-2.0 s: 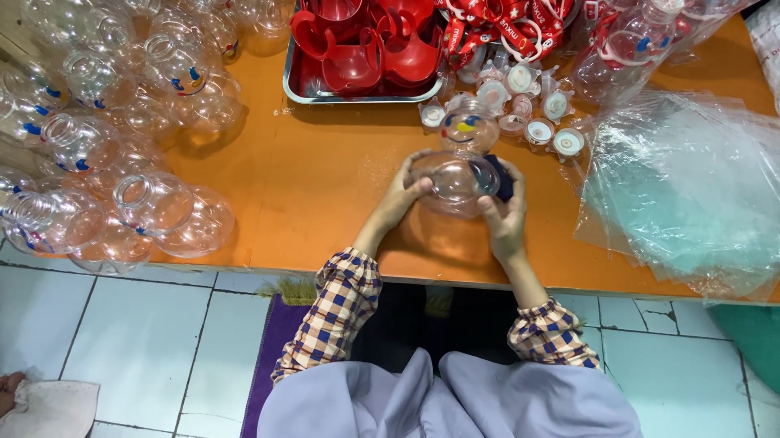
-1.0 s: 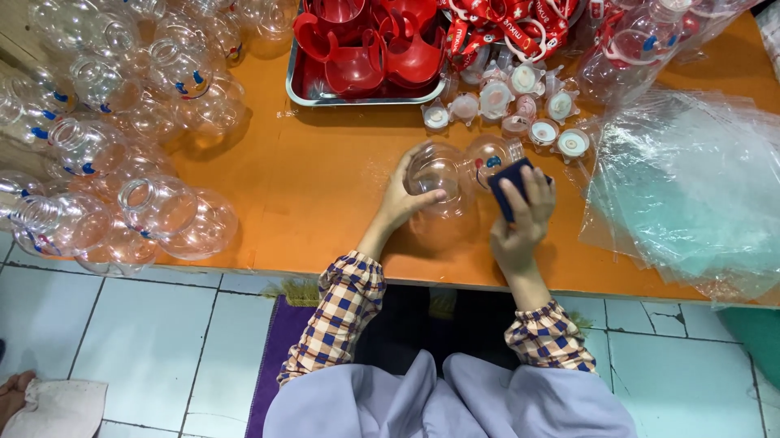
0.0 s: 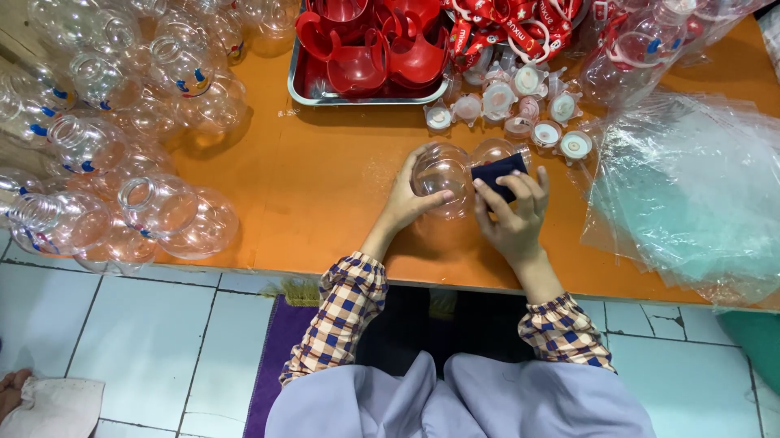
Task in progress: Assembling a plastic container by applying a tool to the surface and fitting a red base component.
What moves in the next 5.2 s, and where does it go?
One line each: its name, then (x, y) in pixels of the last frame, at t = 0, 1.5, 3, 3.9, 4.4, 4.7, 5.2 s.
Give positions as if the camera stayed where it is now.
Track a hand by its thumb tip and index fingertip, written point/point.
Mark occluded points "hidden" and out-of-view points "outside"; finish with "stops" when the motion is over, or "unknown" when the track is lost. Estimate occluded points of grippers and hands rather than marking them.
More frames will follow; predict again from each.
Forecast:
dark blue folded cloth pad: (498, 178) (498, 178) (499, 174) (513, 168) (490, 178) (501, 172) (487, 176)
left hand: (450, 197)/(431, 143) (458, 203)/(438, 142) (455, 193)/(436, 141) (470, 231)/(441, 142) (451, 197)/(421, 144) (452, 194)/(426, 144) (444, 182)/(420, 143)
right hand: (480, 194)/(477, 181) (480, 194)/(471, 171) (482, 186)/(482, 159) (498, 178)/(502, 149) (471, 198)/(464, 176) (485, 189)/(490, 158) (466, 197)/(460, 172)

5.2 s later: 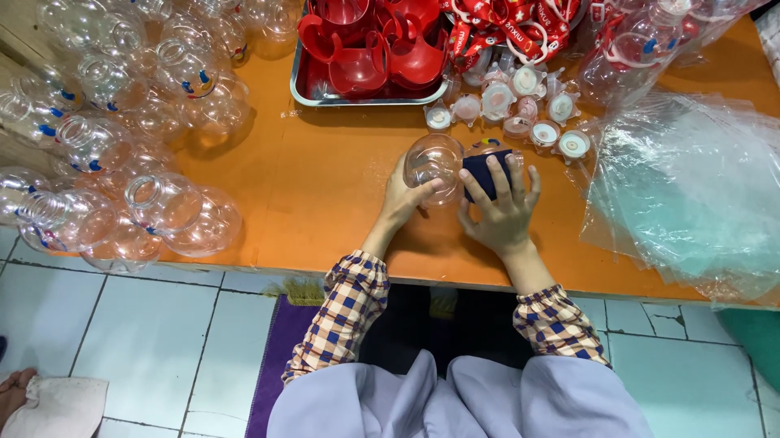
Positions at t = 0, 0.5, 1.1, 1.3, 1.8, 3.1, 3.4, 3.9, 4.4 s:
dark blue folded cloth pad: (487, 174) (495, 178) (509, 164) (499, 168) (484, 167) (487, 167) (506, 171) (486, 169) (502, 166)
left hand: (445, 181)/(421, 143) (442, 186)/(427, 150) (460, 208)/(423, 134) (456, 198)/(417, 133) (437, 177)/(399, 129) (440, 173)/(408, 130) (444, 188)/(420, 140) (436, 171)/(409, 135) (447, 183)/(420, 138)
right hand: (466, 195)/(460, 170) (481, 179)/(476, 173) (476, 193)/(501, 150) (475, 192)/(480, 160) (465, 195)/(460, 167) (465, 196)/(463, 163) (500, 202)/(499, 157) (468, 199)/(469, 163) (487, 192)/(500, 152)

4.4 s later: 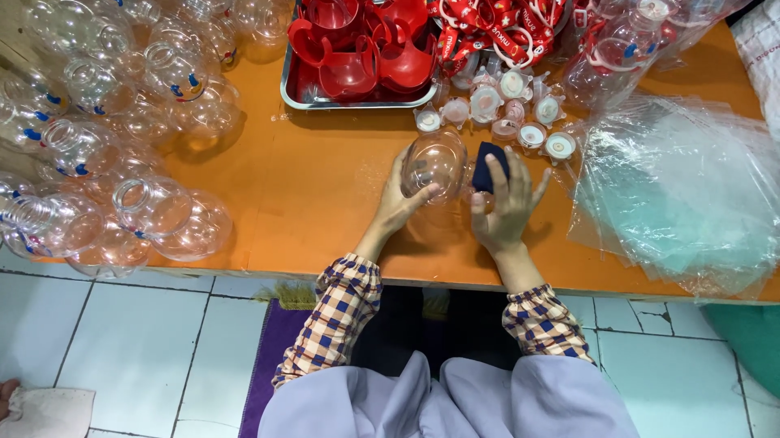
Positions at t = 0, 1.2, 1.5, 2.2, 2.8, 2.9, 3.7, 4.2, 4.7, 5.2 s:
dark blue folded cloth pad: (490, 168) (477, 167) (476, 170) (481, 168) (496, 168) (492, 168) (485, 174) (474, 180) (487, 176) (484, 172)
left hand: (436, 185)/(409, 141) (427, 176)/(400, 140) (426, 174)/(398, 139) (440, 183)/(408, 140) (454, 226)/(409, 136) (452, 221)/(412, 138) (452, 214)/(423, 144) (432, 183)/(408, 143) (433, 193)/(417, 147) (445, 213)/(413, 140)
right hand: (476, 193)/(488, 154) (460, 194)/(465, 160) (453, 196)/(460, 163) (476, 180)/(466, 160) (469, 191)/(487, 159) (472, 189)/(482, 159) (475, 193)/(477, 159) (450, 204)/(456, 171) (468, 190)/(475, 167) (463, 196)/(472, 165)

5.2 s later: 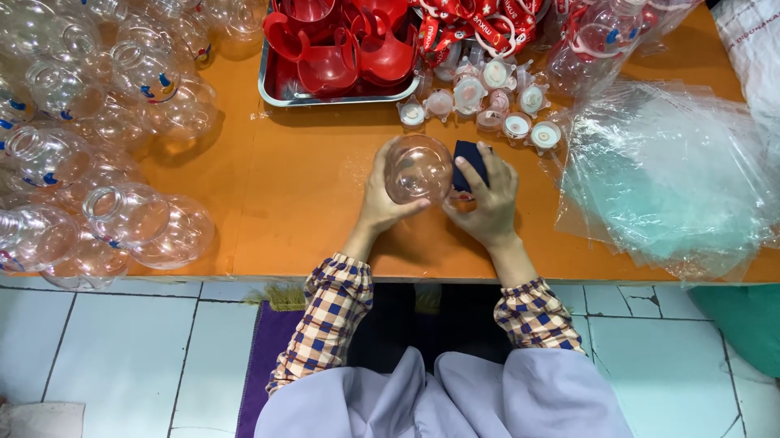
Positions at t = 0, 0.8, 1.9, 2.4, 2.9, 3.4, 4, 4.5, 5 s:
clear snowman-shaped plastic bottle: (434, 172) (438, 176) (433, 170) (437, 169) (428, 165) (434, 172) (398, 140) (444, 168) (427, 134)
dark blue folded cloth pad: (469, 165) (474, 165) (463, 168) (473, 162) (457, 174) (463, 173) (482, 166) (460, 174) (466, 134)
left hand: (431, 208)/(396, 135) (423, 193)/(402, 145) (411, 173)/(391, 139) (426, 195)/(398, 138) (411, 178)/(383, 134) (414, 182)/(395, 141) (357, 155)/(361, 140) (424, 189)/(401, 152) (429, 179)/(395, 128)
right hand: (449, 191)/(457, 158) (471, 188)/(469, 154) (448, 189)/(451, 157) (454, 189)/(467, 153) (447, 193)/(436, 173) (449, 195)/(445, 168) (482, 182)/(480, 162) (453, 189)/(467, 154) (445, 145)/(462, 111)

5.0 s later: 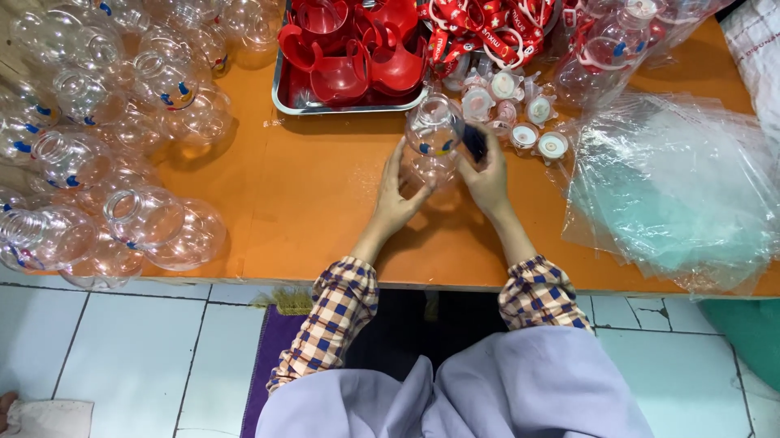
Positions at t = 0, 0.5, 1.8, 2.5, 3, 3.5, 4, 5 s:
clear snowman-shaped plastic bottle: (434, 141) (445, 124) stops
dark blue folded cloth pad: (473, 141) (484, 137) (494, 139) (494, 138) (493, 138) (504, 143) (509, 174) (456, 224)
red plastic base piece with curved arms: (396, 69) (396, 69) (393, 72) (394, 70) (390, 58) (387, 180) (435, 215) (439, 207)
left hand: (435, 185)/(403, 135) (436, 167)/(411, 108) (398, 107)/(398, 99) (396, 107)/(402, 94) (370, 78)/(371, 70) (363, 205)/(365, 203) (442, 242)/(411, 225) (446, 250)/(415, 180)
right hand: (452, 152)/(469, 119) (464, 136)/(485, 117) (483, 144)/(493, 130) (484, 142)/(495, 130) (484, 145)/(496, 130) (495, 145)/(505, 138) (504, 177)/(512, 171) (458, 245)/(446, 213)

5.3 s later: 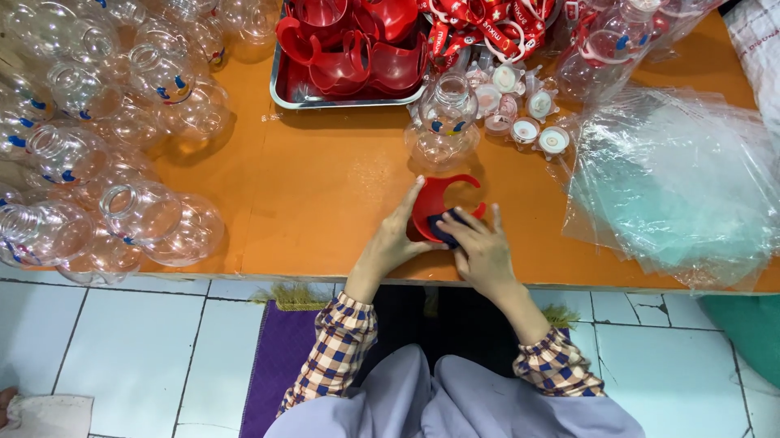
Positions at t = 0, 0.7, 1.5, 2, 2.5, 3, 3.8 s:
dark blue folded cloth pad: (447, 226) (471, 216) (441, 211) (437, 206) (434, 209) (420, 223) (428, 219)
right hand: (457, 243)/(438, 224) (472, 233)/(457, 216) (439, 259)/(430, 210) (433, 241)/(424, 204) (425, 267)/(422, 208) (419, 255)/(411, 224) (419, 253)/(419, 221)

